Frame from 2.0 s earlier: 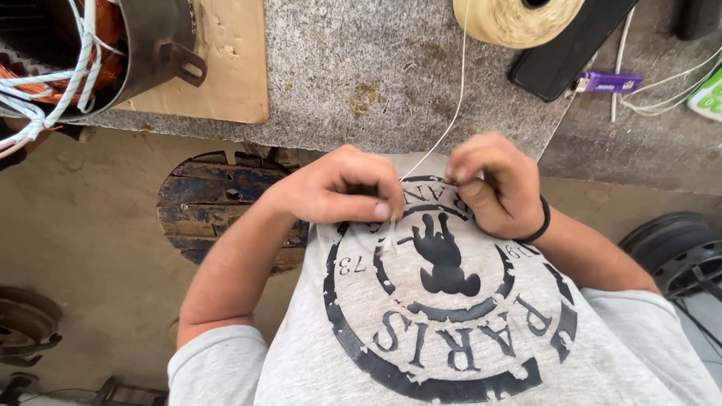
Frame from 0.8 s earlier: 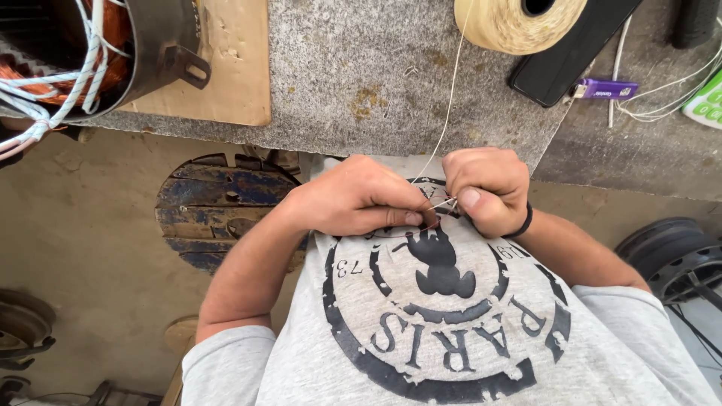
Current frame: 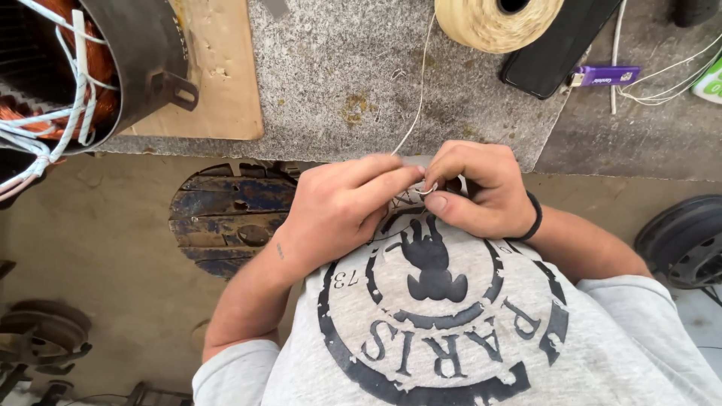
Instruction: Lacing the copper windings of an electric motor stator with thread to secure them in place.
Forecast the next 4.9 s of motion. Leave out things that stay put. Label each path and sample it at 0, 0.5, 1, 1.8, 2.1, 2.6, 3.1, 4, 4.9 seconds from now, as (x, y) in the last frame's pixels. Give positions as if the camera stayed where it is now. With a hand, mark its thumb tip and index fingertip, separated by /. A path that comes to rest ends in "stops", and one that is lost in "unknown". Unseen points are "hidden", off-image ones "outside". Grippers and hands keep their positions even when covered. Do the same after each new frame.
white lacing thread: (415, 120) (439, 135) (418, 132) (417, 126) (426, 133) (369, 134) (364, 120) (354, 119) (344, 108)
left hand: (397, 185)/(418, 172) (429, 214)/(415, 187) (411, 208)/(423, 193) (400, 198)/(425, 177) (398, 199)/(414, 192) (408, 203)/(398, 186) (412, 194)/(408, 188) (399, 198)/(402, 200) (402, 177)/(399, 181)
right hand: (427, 196)/(423, 188) (426, 193)/(431, 187) (440, 194)/(426, 187) (439, 158)/(436, 165) (445, 186)/(443, 170) (436, 195)/(433, 183) (428, 181)/(427, 174) (437, 205)/(434, 188) (425, 170)/(428, 182)

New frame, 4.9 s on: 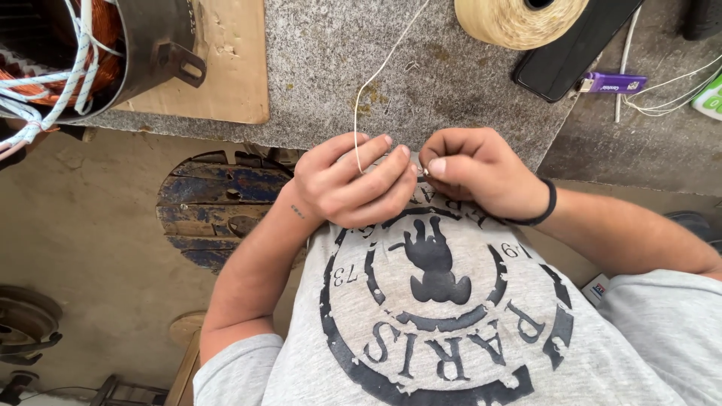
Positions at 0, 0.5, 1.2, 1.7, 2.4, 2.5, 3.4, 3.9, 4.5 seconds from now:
white lacing thread: (358, 99) (354, 99) (360, 112) (360, 107) (358, 102) (358, 102) (384, 98) (434, 120) (452, 100)
left hand: (415, 171)/(411, 176) (413, 182)/(417, 172) (399, 191)/(405, 184) (415, 179)/(423, 176) (419, 177)/(420, 178) (419, 178)/(418, 180) (412, 151)/(421, 136) (419, 175)/(429, 164) (414, 159)/(418, 156)
right hand: (433, 167)/(434, 180) (421, 180)/(421, 176) (423, 188)/(422, 187) (429, 179)/(433, 172) (430, 188)/(430, 184) (429, 188)/(431, 185) (442, 187)/(441, 179) (424, 164)/(426, 159) (426, 161)/(420, 157)

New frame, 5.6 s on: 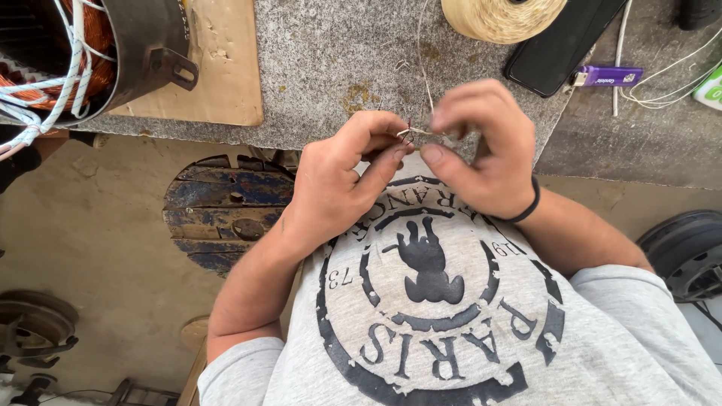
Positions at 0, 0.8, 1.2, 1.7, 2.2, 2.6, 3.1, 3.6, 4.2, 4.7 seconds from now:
white lacing thread: (429, 95) (349, 96) (359, 104) (343, 106) (375, 89) (373, 91) (391, 89) (401, 92) (428, 109) (407, 102)
thin copper wire needle: hidden hidden hidden hidden hidden hidden hidden (416, 159) (396, 162) hidden
left hand: (400, 143)/(408, 125) (401, 171)/(411, 170) (386, 173)/(396, 169) (401, 163)/(413, 156) (399, 157)/(409, 152) (395, 154)/(402, 146) (398, 153)/(403, 139) (397, 146)/(408, 141) (412, 166)/(409, 160) (398, 159)/(405, 153)
right hand: (426, 139)/(431, 117) (418, 144)/(424, 143) (419, 142)/(422, 138) (416, 156)/(422, 120) (425, 149)/(421, 141) (417, 156)/(419, 148) (417, 159)/(414, 141) (423, 141)/(418, 137) (443, 161)/(452, 154) (406, 166)/(414, 156)

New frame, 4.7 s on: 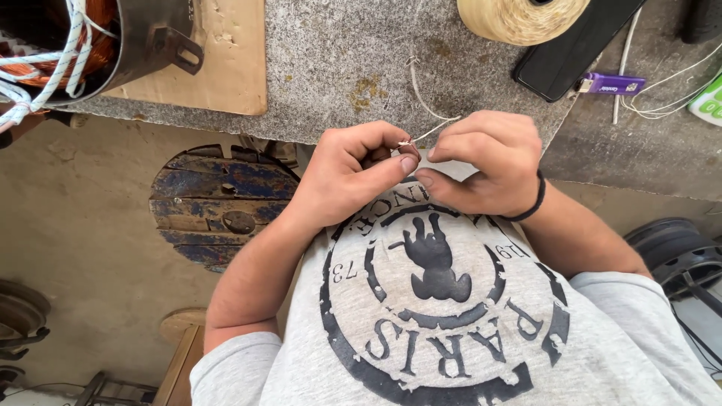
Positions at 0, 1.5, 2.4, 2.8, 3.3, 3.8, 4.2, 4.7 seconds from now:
white lacing thread: (422, 101) (411, 90) (414, 86) (412, 87) (396, 81) (406, 68) (387, 64) (367, 60)
left hand: (409, 159)/(416, 153) (411, 136)/(421, 135) (409, 133)/(419, 127) (418, 141)/(420, 132) (418, 134)/(430, 123) (412, 128)/(416, 103) (404, 130)/(410, 106) (404, 117)/(414, 107)
right hand: (417, 166)/(427, 157) (425, 138)/(427, 132) (427, 137)/(434, 132) (420, 133)/(426, 136) (419, 132)/(434, 137) (427, 128)/(448, 120) (414, 132)/(428, 128) (417, 142)/(416, 119)

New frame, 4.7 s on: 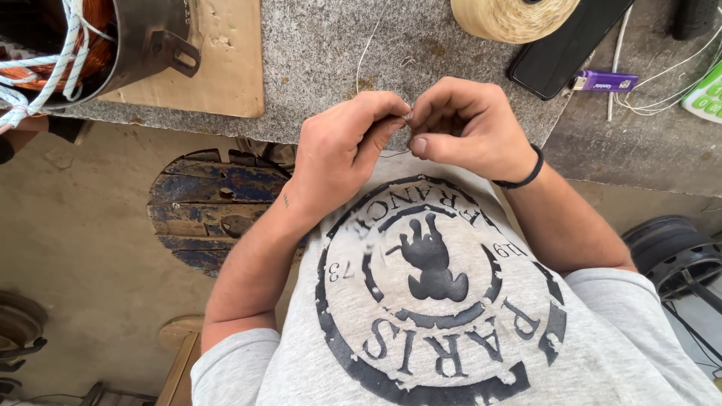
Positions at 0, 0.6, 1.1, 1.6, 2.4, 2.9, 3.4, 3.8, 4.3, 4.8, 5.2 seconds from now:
white lacing thread: (361, 62) (408, 110) (341, 56) (364, 75) (354, 89) (369, 31) (345, 93) stops
thin copper wire needle: (395, 155) (387, 159) (381, 163) (377, 170) (370, 180) (360, 179) (348, 178) (338, 176) (341, 204) (345, 192) (358, 177)
left hand: (398, 117)/(408, 107) (395, 115)/(405, 104) (387, 130)/(393, 103) (303, 97)/(290, 66) (350, 162)/(363, 171) (266, 178)/(281, 195) (277, 191)/(293, 213) (309, 194)/(318, 222) (347, 213)/(347, 243) (327, 214)/(320, 245) (319, 194)/(319, 228)
right hand: (412, 142)/(410, 119) (413, 129)/(416, 117) (410, 114)/(414, 108) (424, 133)/(418, 125) (408, 157)/(390, 123) (427, 28)/(420, 20) (317, 209)/(309, 169) (371, 124)/(364, 140) (365, 165)/(330, 168) (390, 133)/(385, 148) (330, 214)/(320, 186)

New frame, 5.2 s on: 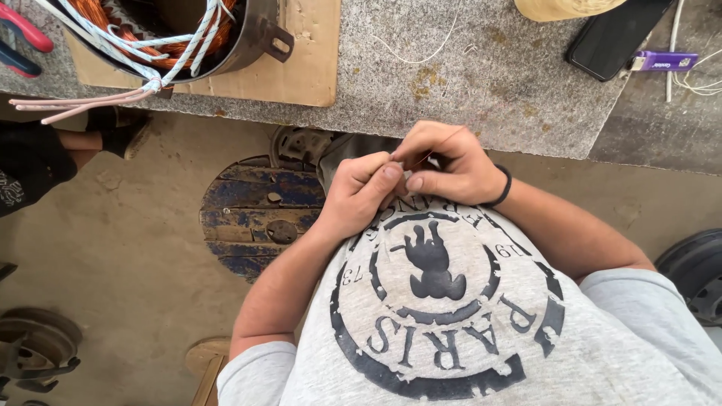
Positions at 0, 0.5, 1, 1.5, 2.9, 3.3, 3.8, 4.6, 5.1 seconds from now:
thin copper wire needle: (434, 144) (439, 148) (438, 130) (503, 99) (434, 137) (439, 132) (448, 143) (407, 153) (417, 147)
left hand: (398, 159)/(395, 196) (416, 185)/(407, 202) (421, 182)/(415, 205) (378, 170)/(382, 185) (385, 163)/(392, 171) (396, 154)/(403, 149) (403, 156)/(408, 157) (389, 159)/(392, 162) (404, 155)/(410, 156)
right hand: (405, 182)/(394, 158) (485, 93)/(477, 92) (423, 173)/(412, 168) (517, 82)/(507, 89) (465, 105)/(453, 116) (472, 99)/(460, 110) (409, 162)/(409, 143) (422, 152)/(428, 146) (428, 140)/(434, 137)

